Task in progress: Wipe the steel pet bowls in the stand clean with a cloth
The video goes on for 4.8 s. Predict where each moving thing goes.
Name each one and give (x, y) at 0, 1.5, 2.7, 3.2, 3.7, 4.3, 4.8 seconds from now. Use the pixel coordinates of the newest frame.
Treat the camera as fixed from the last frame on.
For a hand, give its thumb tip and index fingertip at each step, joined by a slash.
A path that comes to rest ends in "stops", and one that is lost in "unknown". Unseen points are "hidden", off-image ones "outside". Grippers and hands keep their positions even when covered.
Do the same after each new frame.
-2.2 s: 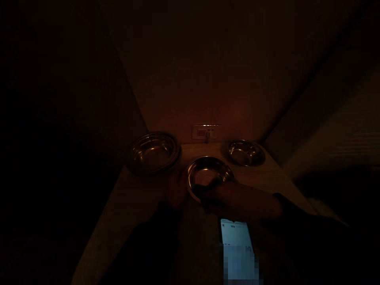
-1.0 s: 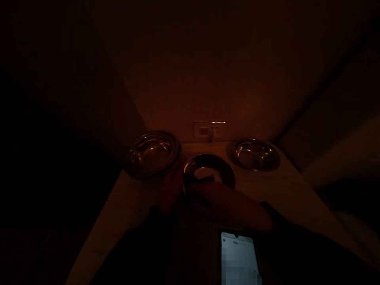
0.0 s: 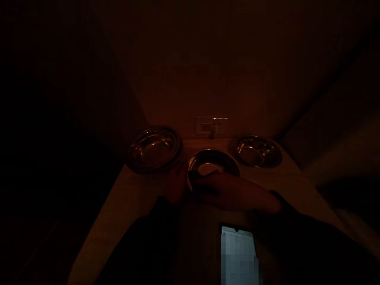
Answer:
dark cleaning cloth: (201, 183) (194, 176) (206, 189) (201, 186) (204, 191) (197, 194) hidden
right hand: (199, 197)/(194, 195) (190, 189)/(184, 183) (218, 203)/(205, 204) (207, 204)/(195, 201) (217, 201)/(205, 205) (198, 204)/(195, 200) unknown

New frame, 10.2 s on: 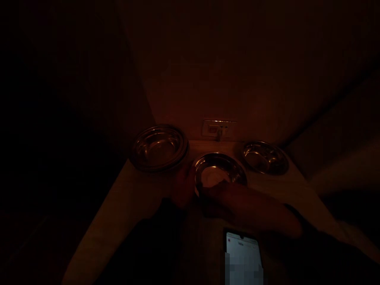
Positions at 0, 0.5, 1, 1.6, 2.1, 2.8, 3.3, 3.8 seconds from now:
steel pet bowl: (220, 175) (218, 178) (216, 180) (219, 167) (218, 177) (215, 179) (218, 174) (218, 174)
dark cleaning cloth: (210, 199) hidden hidden (205, 186) (215, 199) (204, 199) (214, 196) (212, 196)

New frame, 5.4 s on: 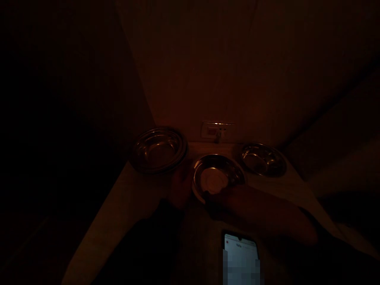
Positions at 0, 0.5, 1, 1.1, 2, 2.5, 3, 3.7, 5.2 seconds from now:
steel pet bowl: (218, 179) (217, 181) (216, 184) (216, 183) (219, 179) (222, 170) (218, 181) (218, 187) (217, 187)
dark cleaning cloth: (216, 203) (207, 202) (210, 208) (208, 206) (221, 203) (204, 190) (215, 179) (232, 161) (217, 199)
left hand: (194, 167)/(194, 161) (193, 165)/(197, 162) (191, 163)/(196, 161) (188, 162)/(196, 162) (195, 165)/(197, 162) (197, 170)/(203, 167) (193, 167)/(195, 162) (194, 169)/(198, 161) (191, 169)/(198, 164)
right hand: (218, 212)/(213, 210) (206, 216)/(202, 212) (211, 220)/(206, 216) (207, 218)/(203, 213) (222, 210)/(216, 209) (202, 197)/(197, 187) unknown

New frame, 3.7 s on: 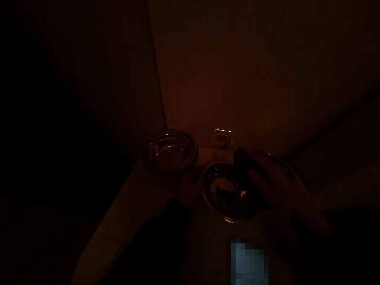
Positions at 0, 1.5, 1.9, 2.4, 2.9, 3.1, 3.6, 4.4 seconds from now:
dark cleaning cloth: (245, 168) (227, 203) (220, 183) (219, 188) (218, 182) (225, 197) (227, 197) (221, 195)
right hand: (248, 165)/(239, 149) (229, 207)/(222, 210) (225, 182)/(219, 180) (221, 187)/(214, 181) (215, 180)/(209, 173) (225, 201)/(217, 196) (229, 197)/(219, 193) (222, 199)/(214, 189)

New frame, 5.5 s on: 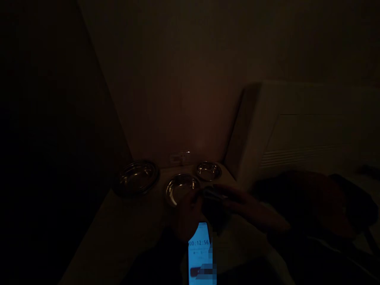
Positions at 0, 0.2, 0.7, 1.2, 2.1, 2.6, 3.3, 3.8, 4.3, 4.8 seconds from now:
steel pet bowl: (182, 191) (182, 191) (182, 191) (182, 191) (182, 191) (185, 187) (185, 181) (181, 168) (182, 158) (183, 152)
dark cleaning cloth: (214, 208) (216, 219) (253, 201) (246, 205) (233, 198) (228, 190) (215, 185) (208, 177) (202, 160) (196, 156)
left hand: (201, 193)/(205, 187) (208, 187)/(213, 186) (254, 192)/(241, 173) (215, 182)/(219, 180) (228, 185)/(231, 181) (201, 199)/(199, 194) (188, 177)/(190, 179) (179, 161)/(182, 164) (181, 154)/(182, 150) (180, 148)/(183, 149)
right hand: (220, 201)/(211, 187) (235, 203)/(224, 196) (260, 179)/(249, 190) (264, 176)/(257, 172) (227, 193)/(218, 169) (223, 169)/(218, 167) (216, 160)/(211, 162) (209, 155)/(206, 158) (205, 142)/(203, 145) (196, 142)/(195, 141)

